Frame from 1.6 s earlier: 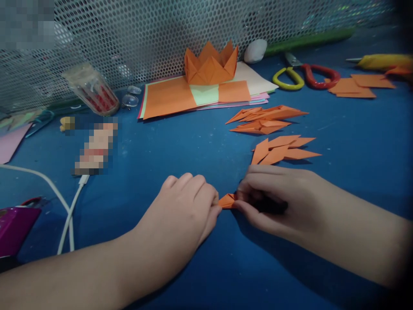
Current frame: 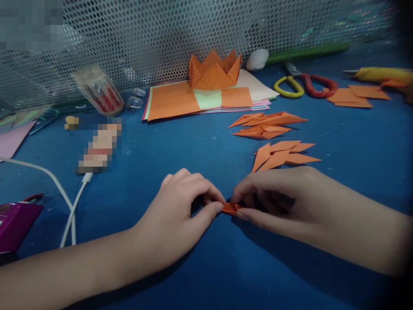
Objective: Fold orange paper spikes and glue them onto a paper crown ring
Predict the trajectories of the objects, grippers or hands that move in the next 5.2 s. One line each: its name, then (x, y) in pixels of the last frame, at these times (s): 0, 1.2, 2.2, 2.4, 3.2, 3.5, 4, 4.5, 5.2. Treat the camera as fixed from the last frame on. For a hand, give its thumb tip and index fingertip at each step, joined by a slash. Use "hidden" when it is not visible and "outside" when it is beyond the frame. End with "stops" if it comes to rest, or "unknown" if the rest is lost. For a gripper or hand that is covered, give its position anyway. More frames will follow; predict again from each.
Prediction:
right hand: (234, 207)/(235, 217) (229, 205)/(232, 218) (231, 200)/(229, 214) (235, 199)/(233, 215) (234, 198)/(226, 212) (239, 199)/(227, 214) (234, 204)/(233, 217) (234, 202)/(239, 216) (228, 200)/(230, 214)

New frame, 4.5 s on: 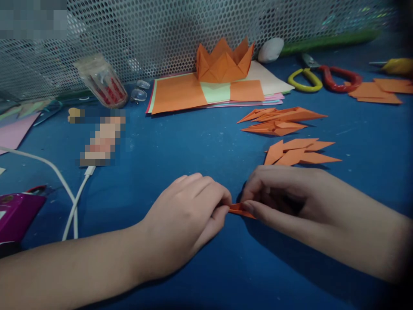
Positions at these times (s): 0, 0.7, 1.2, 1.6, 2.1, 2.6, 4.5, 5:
left hand: (222, 201)/(224, 216) (224, 202)/(228, 214) (219, 206)/(227, 216) (223, 205)/(224, 215) (221, 204)/(223, 213) (219, 204)/(224, 213) (211, 222)/(211, 234) (209, 217)/(220, 218)
right hand: (244, 202)/(248, 218) (238, 200)/(238, 215) (237, 205)/(237, 213) (235, 203)/(235, 214) (230, 203)/(237, 214) (243, 206)/(236, 216) unknown

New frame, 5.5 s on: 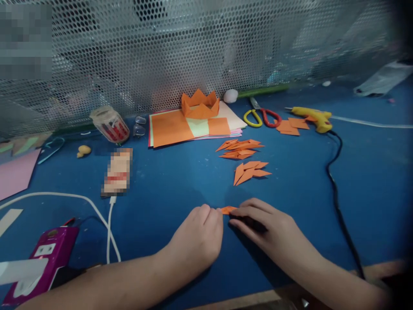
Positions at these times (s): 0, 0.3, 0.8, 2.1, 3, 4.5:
folded orange paper spike: (226, 210) (225, 211) (224, 211) (222, 213) (228, 220) (225, 220)
orange paper crown ring: (200, 106) (200, 106) (200, 106) (200, 106) (198, 106) (201, 167)
left hand: (213, 222)/(215, 219) (214, 221)/(219, 211) (211, 225)/(219, 213) (219, 233)/(224, 218) (215, 216)/(222, 215) (188, 145)/(185, 137)
right hand: (233, 214)/(230, 220) (226, 207)/(230, 220) (228, 208)/(230, 218) (230, 212)/(219, 216) (199, 109)/(200, 103) (227, 185)/(218, 188)

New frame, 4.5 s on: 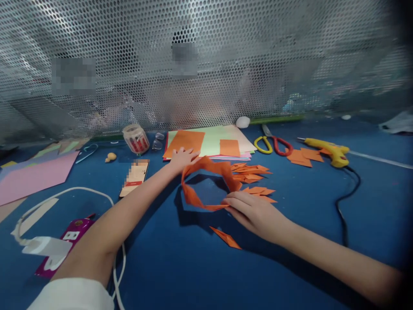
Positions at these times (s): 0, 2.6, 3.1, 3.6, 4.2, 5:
folded orange paper spike: hidden (177, 177) (179, 183) (193, 188) (199, 186) (201, 187)
yellow hot glue gun: (329, 150) (298, 135) (270, 156) (261, 166) (249, 178) (248, 182)
left hand: (199, 162)/(197, 154) (179, 175)/(172, 174) (184, 186)/(180, 186) (197, 185)/(196, 189) (198, 177)/(198, 173) (201, 179)/(201, 178)
right hand: (230, 204)/(222, 206) (281, 141)/(281, 139) (262, 172)/(267, 167) unknown

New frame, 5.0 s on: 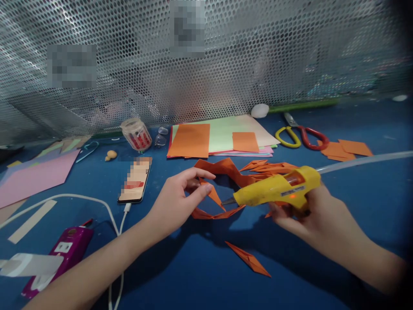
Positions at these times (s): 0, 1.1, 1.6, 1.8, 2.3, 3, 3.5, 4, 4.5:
yellow hot glue gun: (281, 189) (282, 190) (281, 189) (280, 189) (278, 190) (278, 189) (281, 192) (290, 192) (289, 194)
left hand: (214, 185)/(214, 183) (211, 182)/(212, 180) (210, 181)/(210, 179) (213, 184)/(213, 182) (216, 185)/(215, 182) (218, 192)/(219, 187) (216, 187)/(216, 182) (216, 186)/(214, 180) (220, 188)/(217, 181)
right hand: (270, 204)/(289, 191) (272, 203)/(290, 188) (271, 203)/(289, 187) (271, 206)/(284, 189) (269, 205)/(281, 188) (266, 198)/(279, 186) (269, 205)/(284, 191) (268, 201)/(290, 197) (268, 207)/(287, 197)

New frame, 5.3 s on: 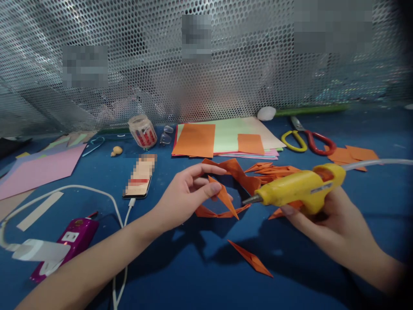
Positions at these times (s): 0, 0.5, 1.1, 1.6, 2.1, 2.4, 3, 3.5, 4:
orange paper crown ring: (224, 188) (224, 188) (224, 188) (212, 193) (218, 194) stops
folded orange paper spike: (224, 197) (189, 151) (210, 190) (215, 201) (214, 200) (216, 206) (217, 210) (218, 211) (218, 205)
yellow hot glue gun: (302, 189) (337, 148) (345, 159) (364, 173) stops
left hand: (228, 184)/(224, 175) (200, 142)/(185, 151) (210, 190)/(217, 195) (215, 196)/(220, 200) (214, 197)/(217, 201) (217, 203)/(221, 206) (217, 207)/(224, 213) (220, 209)/(225, 217) (222, 211)/(228, 212)
right hand: (278, 202)/(295, 190) (316, 166)/(340, 163) (309, 161)/(318, 155) (220, 230)/(230, 211) (232, 217)/(233, 220) (221, 222)/(235, 218) (225, 222)/(238, 218) (222, 219)/(237, 217) (223, 215)/(239, 216)

